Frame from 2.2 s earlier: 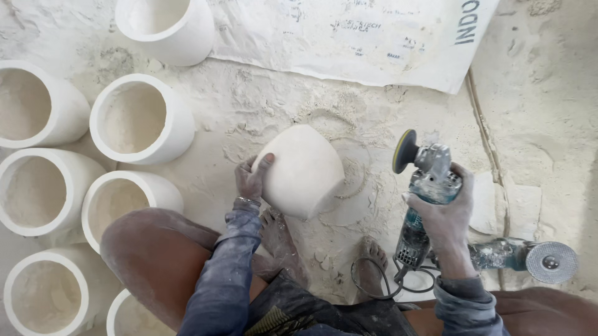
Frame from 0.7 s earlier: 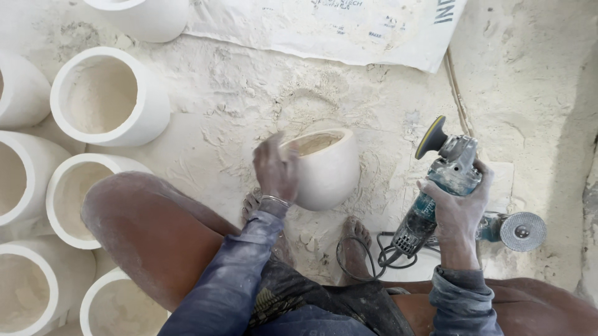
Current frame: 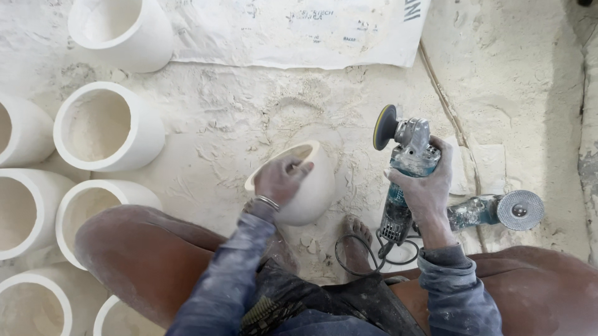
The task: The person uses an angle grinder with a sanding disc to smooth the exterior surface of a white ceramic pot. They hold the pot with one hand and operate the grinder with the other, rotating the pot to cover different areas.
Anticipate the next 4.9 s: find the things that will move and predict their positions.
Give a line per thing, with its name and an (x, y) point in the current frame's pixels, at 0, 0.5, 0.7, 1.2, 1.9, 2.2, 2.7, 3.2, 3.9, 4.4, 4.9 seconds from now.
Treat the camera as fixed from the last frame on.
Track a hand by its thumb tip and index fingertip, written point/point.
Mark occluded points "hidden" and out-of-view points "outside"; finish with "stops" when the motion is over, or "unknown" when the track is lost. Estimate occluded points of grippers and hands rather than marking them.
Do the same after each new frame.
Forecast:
white ceramic pot: (299, 185) (271, 173) (269, 165) (268, 158) (263, 170) (269, 169) (261, 176) (256, 175) (259, 187) stops
teal angle grinder with black and yellow sanding disc: (409, 173) (370, 171) (351, 170) (327, 208) (340, 175) (313, 209) (328, 178) (338, 174) (339, 179) (340, 184) (318, 209)
left hand: (314, 166)/(306, 166) (238, 143)/(238, 161) (233, 139)/(236, 156) (244, 129)/(225, 157) (230, 144)/(230, 165) (233, 148)/(233, 166) (220, 160)/(224, 175) (214, 160)/(207, 183) (212, 177)/(220, 186) (214, 176)/(218, 186) (218, 178)/(220, 196)
right hand: (384, 172)/(427, 137) (351, 179)/(376, 136) (331, 179)/(353, 137) (323, 229)/(318, 179) (322, 196)/(335, 150) (314, 226)/(296, 181) (312, 198)/(318, 152) (323, 186)/(334, 151) (323, 197)/(331, 156) (325, 198)/(333, 161) (304, 220)/(295, 178)

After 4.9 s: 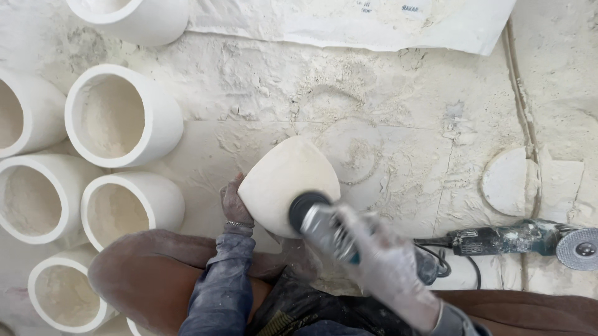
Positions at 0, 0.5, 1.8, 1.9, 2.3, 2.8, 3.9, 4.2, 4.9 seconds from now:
white ceramic pot: (288, 185) (291, 185) (295, 187) (301, 183) (301, 175) (294, 182) (299, 187) (303, 197) (302, 196)
teal angle grinder with black and yellow sanding disc: (353, 243) (355, 244) (386, 204) (371, 233) (396, 202) (384, 203) (347, 254) (391, 193) (392, 192)
left hand: (241, 176)/(244, 197) (245, 179)/(256, 183) (249, 171)/(251, 186) (253, 166)/(248, 186) (254, 154)/(247, 172) (248, 162)/(244, 185) (250, 175)/(243, 197) (257, 182)/(258, 203) (252, 180)/(256, 201)
right hand: (336, 249)/(330, 206) (340, 253)/(337, 210) (367, 227)/(380, 175) (358, 237)/(368, 201) (377, 218)/(402, 173) (368, 216)/(384, 176) (341, 270)/(327, 224) (368, 213)/(380, 167) (374, 210)/(387, 166)

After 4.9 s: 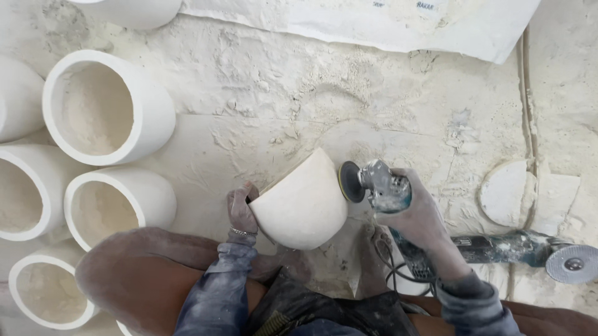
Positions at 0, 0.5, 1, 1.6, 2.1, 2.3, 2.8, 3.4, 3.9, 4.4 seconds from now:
white ceramic pot: (301, 201) (304, 202) (304, 198) (310, 195) (310, 193) (306, 199) (301, 197) (300, 196) (301, 202) (319, 206)
teal angle grinder with black and yellow sanding disc: (394, 203) (390, 212) (357, 253) (361, 246) (354, 250) (374, 217) (354, 248) (342, 251) (389, 198) (431, 230)
left hand: (249, 183)/(252, 204) (253, 187)/(259, 208) (245, 187)/(253, 208) (251, 183)/(269, 203) (252, 182)/(267, 201) (250, 181)/(264, 201) (244, 178)/(253, 199) (247, 175)/(254, 198) (248, 177)/(256, 197) (265, 179)/(281, 203)
right hand: (374, 220)/(390, 175) (370, 236)/(380, 184) (340, 267)/(348, 221) (346, 252)/(356, 213) (346, 266)/(345, 214) (359, 219)/(372, 185) (343, 277)/(340, 215) (334, 270)/(324, 222) (368, 212)/(383, 167) (403, 240)/(443, 200)

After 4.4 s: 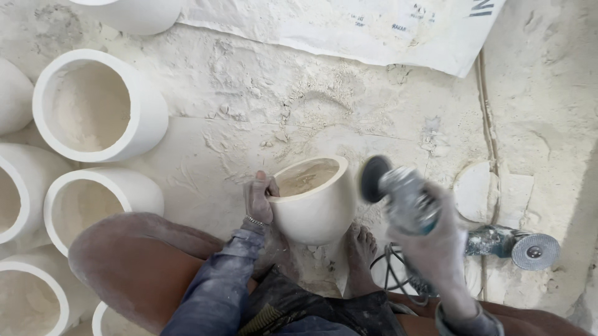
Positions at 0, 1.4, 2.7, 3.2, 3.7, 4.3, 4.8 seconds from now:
white ceramic pot: (312, 199) (311, 171) (319, 181) stops
teal angle grinder with black and yellow sanding disc: (416, 213) (404, 204) (407, 196) (403, 203) (390, 219) (382, 210) (364, 231)
left hand: (260, 173)/(275, 197) (252, 136)/(264, 165) (260, 153)/(259, 180) (260, 169)/(283, 189) (254, 168)/(276, 186) (255, 168)/(268, 191) (253, 167)/(267, 190)
right hand: (392, 225)/(425, 185) (383, 217)/(408, 175) (389, 208)/(409, 168) (379, 218)/(401, 174) (375, 219)/(393, 192) (359, 210)/(379, 184) (360, 252)/(359, 199)

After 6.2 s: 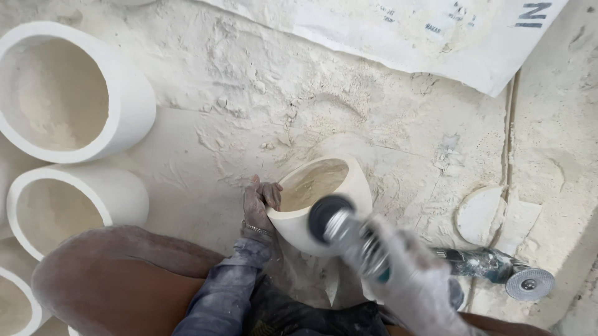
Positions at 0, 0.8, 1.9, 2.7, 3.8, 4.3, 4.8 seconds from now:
white ceramic pot: (320, 202) (309, 201) (307, 197) (310, 190) (303, 195) (308, 197) (321, 217)
teal angle grinder with black and yellow sanding disc: (374, 257) (465, 230) (403, 225) (360, 254) (401, 187) (463, 215) (468, 259)
left hand: (253, 176)/(270, 205) (223, 176)/(265, 192) (247, 169)/(263, 194) (252, 170)/(266, 194) (247, 169)/(259, 195) (246, 165)/(262, 192) (359, 205)/(333, 204)
right hand: (363, 263)/(364, 225) (429, 235)/(472, 193) (380, 242)/(406, 196) (345, 252)/(361, 219) (373, 211)/(383, 157) (443, 218)/(470, 174) (431, 253)/(493, 227)

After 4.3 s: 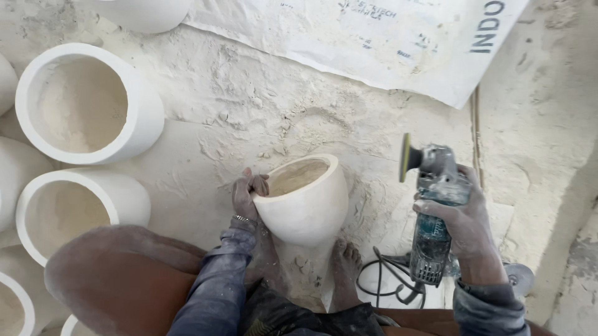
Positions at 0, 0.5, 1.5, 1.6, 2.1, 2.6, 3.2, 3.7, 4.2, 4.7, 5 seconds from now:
white ceramic pot: (302, 199) (314, 210) (279, 162) (285, 163) (298, 172) (292, 174) (304, 181) (303, 182) (301, 183) (300, 184) (301, 178)
teal angle grinder with black and yellow sanding disc: (437, 201) (446, 240) (382, 215) (382, 216) (357, 243) (382, 212) (356, 244) (349, 244) (376, 214) (387, 199) (341, 237)
left hand: (246, 170)/(260, 194) (348, 196)/(325, 199) (238, 129)/(241, 147) (249, 122)/(252, 140) (289, 126)/(262, 149) (280, 135)/(252, 157) (280, 131)/(285, 164) (281, 136)/(284, 167) (278, 140)/(280, 170) (274, 141)/(280, 171) (272, 140)/(278, 170)
right hand: (420, 203)/(440, 166) (413, 237)/(464, 212) (362, 230)/(396, 187) (360, 227)/(397, 186) (349, 243)/(370, 215) (363, 221)/(390, 183) (346, 241)/(361, 217) (344, 250)/(353, 216) (356, 227)/(381, 186) (362, 211)/(382, 168) (328, 248)/(337, 203)

